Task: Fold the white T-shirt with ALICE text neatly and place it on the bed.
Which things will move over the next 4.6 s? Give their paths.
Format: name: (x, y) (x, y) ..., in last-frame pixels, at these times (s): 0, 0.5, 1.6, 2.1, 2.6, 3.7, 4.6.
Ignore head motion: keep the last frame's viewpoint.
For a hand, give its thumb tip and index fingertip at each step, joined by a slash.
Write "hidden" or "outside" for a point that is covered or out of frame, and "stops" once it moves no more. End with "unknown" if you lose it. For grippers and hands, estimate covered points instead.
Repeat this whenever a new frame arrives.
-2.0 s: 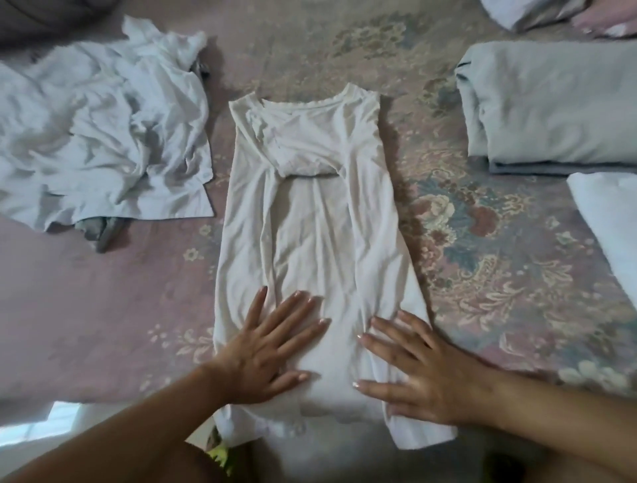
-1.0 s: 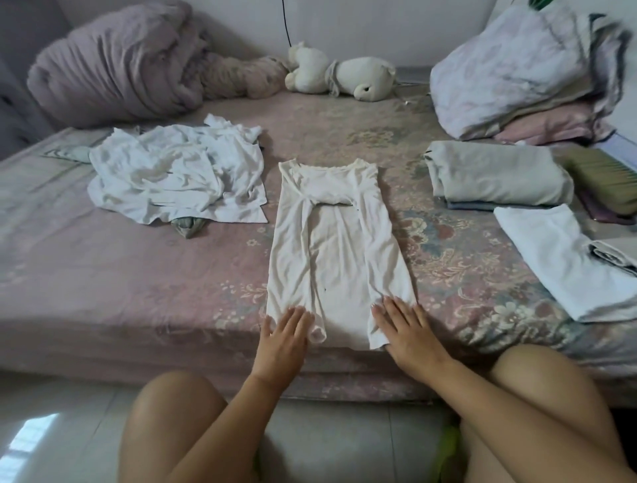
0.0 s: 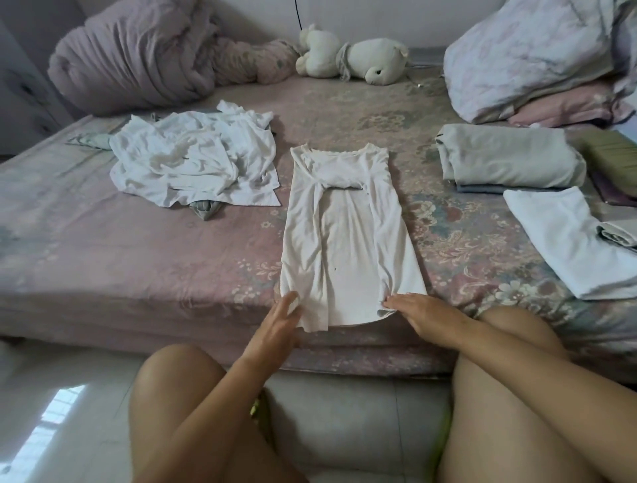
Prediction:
white T-shirt with ALICE print: (346, 239) (346, 253) (346, 236) (340, 233) (343, 240) (345, 232) (348, 226)
left hand: (292, 345)/(301, 320) (290, 331)/(287, 341) (273, 227)/(268, 242) (276, 284)/(280, 288) (269, 264)/(264, 283) (283, 194)/(280, 202) (291, 180)/(286, 178)
right hand: (400, 307)/(381, 301) (406, 331)/(389, 333) (409, 225)/(415, 235) (410, 266)/(415, 284) (420, 254)/(431, 273) (390, 194)/(388, 192) (373, 168)/(374, 167)

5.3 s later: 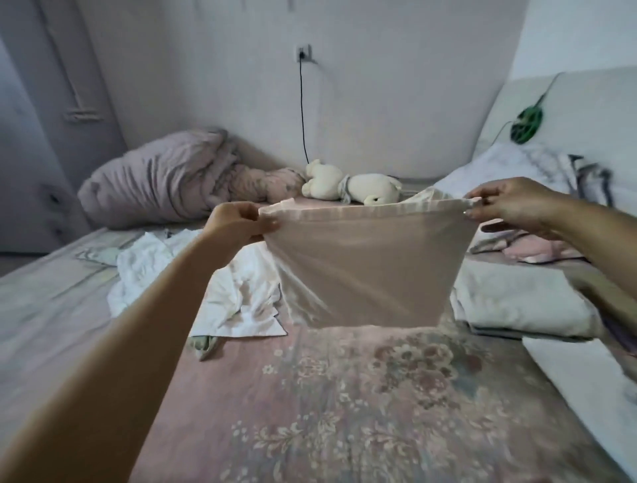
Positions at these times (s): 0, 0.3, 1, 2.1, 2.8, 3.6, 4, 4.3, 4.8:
white T-shirt with ALICE print: (368, 264) (406, 278) (414, 261) (371, 368) (366, 357) (366, 361) (365, 364) (362, 363) (382, 427)
left hand: (278, 225)/(270, 225) (303, 182)/(276, 196) (245, 127)/(232, 120) (301, 298)/(298, 294) (295, 399)/(293, 405) (357, 373)/(351, 343) (346, 428)/(343, 374) (298, 412)/(309, 392) (308, 418)/(302, 419)
right hand: (460, 218)/(455, 203) (515, 148)/(521, 135) (600, 110)/(605, 88) (406, 296)/(407, 297) (450, 403)/(450, 407) (377, 373)/(375, 347) (397, 423)/(390, 371) (437, 411)/(425, 397) (423, 412)/(442, 426)

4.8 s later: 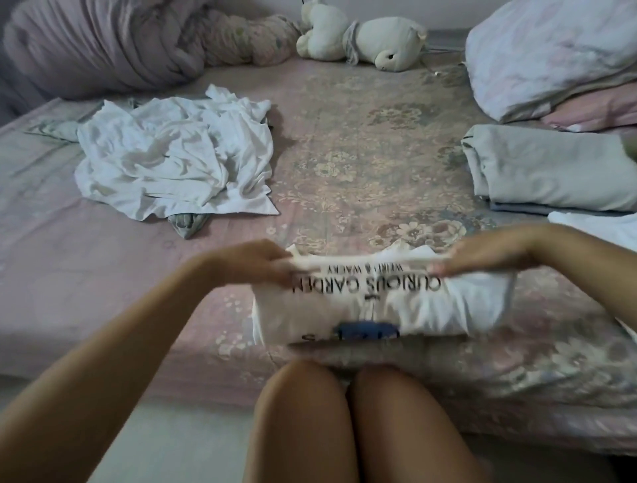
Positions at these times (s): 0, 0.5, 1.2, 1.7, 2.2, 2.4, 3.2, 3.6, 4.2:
white T-shirt with ALICE print: (378, 297) (361, 280) (360, 286) (360, 287) (362, 289) (364, 290) (415, 288) (427, 279) (419, 278)
left hand: (299, 289)/(294, 290) (270, 257)/(272, 271) (348, 294)/(349, 269) (329, 288)/(324, 256) (316, 298)/(293, 264) (301, 287)/(270, 264) (410, 243)/(393, 206) (412, 259)/(395, 232) (416, 296)/(412, 260)
right hand: (425, 282)/(442, 296) (444, 247)/(444, 262) (359, 282)/(359, 255) (372, 281)/(376, 251) (349, 305)/(357, 289) (353, 312)/(357, 278) (467, 246)/(449, 252) (450, 263)/(454, 244) (425, 291)/(426, 255)

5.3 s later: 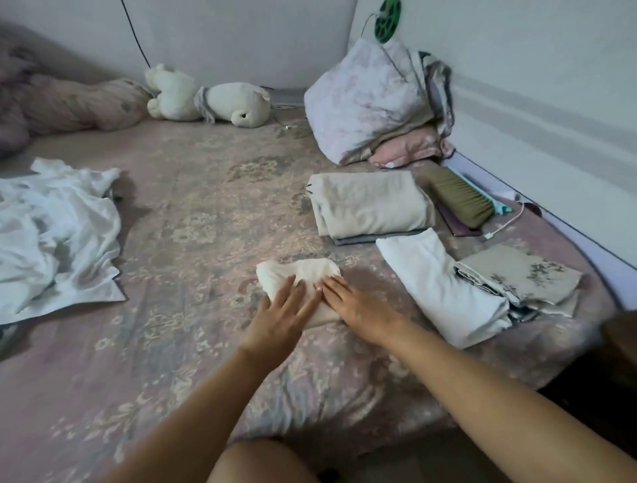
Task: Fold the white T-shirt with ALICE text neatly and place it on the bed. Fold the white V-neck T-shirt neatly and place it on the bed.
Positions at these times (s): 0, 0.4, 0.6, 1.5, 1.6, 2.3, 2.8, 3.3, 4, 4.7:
white T-shirt with ALICE print: (301, 287) (361, 269) (363, 271) hidden hidden hidden (364, 264) stops
white V-neck T-shirt: (25, 249) (25, 249) (25, 249) (25, 249) (25, 249) (14, 284) (144, 314) (138, 310) (136, 299) (178, 355)
left hand: (286, 344)/(310, 293) (376, 318)/(366, 280) (345, 320)/(336, 281) (53, 395)/(36, 376) (54, 392)/(36, 373) (35, 391)/(20, 364) (125, 369)/(106, 355) (115, 391)/(89, 384) outside/(1, 309) (113, 336)/(129, 329)
right hand: (345, 299)/(327, 287) (379, 315)/(382, 273) (360, 311)/(367, 268) (52, 317)/(64, 296) (31, 301)/(18, 280) (113, 279)/(117, 278) (248, 337)/(252, 327) (225, 327)/(231, 320) (236, 234)/(237, 245) (236, 267)/(230, 267)

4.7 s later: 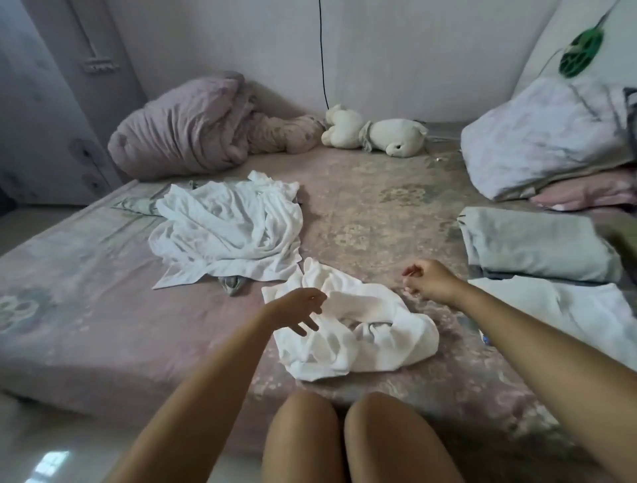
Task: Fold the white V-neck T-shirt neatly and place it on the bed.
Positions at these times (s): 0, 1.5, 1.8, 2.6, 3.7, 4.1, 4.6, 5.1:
white V-neck T-shirt: (353, 327) (365, 182) (362, 174) (391, 152) (376, 167) (381, 188) (359, 191) (361, 179)
left hand: (318, 299)/(324, 298) outside/(262, 19) outside outside outside/(367, 14) (374, 64)/(346, 67) (376, 42)/(347, 29) (329, 39)/(293, 45)
right hand: (407, 273)/(403, 272) (489, 22)/(486, 20) outside outside (381, 34)/(375, 30) (388, 43)/(395, 15) (408, 156)/(418, 155) (431, 146)/(439, 146)

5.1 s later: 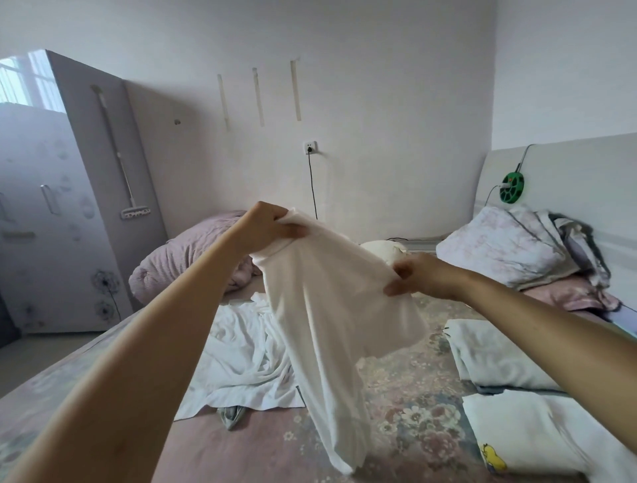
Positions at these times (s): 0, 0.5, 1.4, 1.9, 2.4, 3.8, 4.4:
white V-neck T-shirt: (333, 324) (336, 325) (351, 304) (363, 416) (362, 421) (353, 419) (351, 413)
left hand: (307, 231)/(284, 234) (303, 231)/(282, 233) (335, 284)/(321, 288) outside outside/(384, 472) (347, 448)/(337, 437) outside/(341, 478)
right hand: (385, 291)/(392, 289) (394, 278)/(397, 278) (390, 309)/(399, 310) (440, 456)/(423, 452) (414, 405)/(435, 411) (366, 449)/(366, 422) (393, 472)/(364, 447)

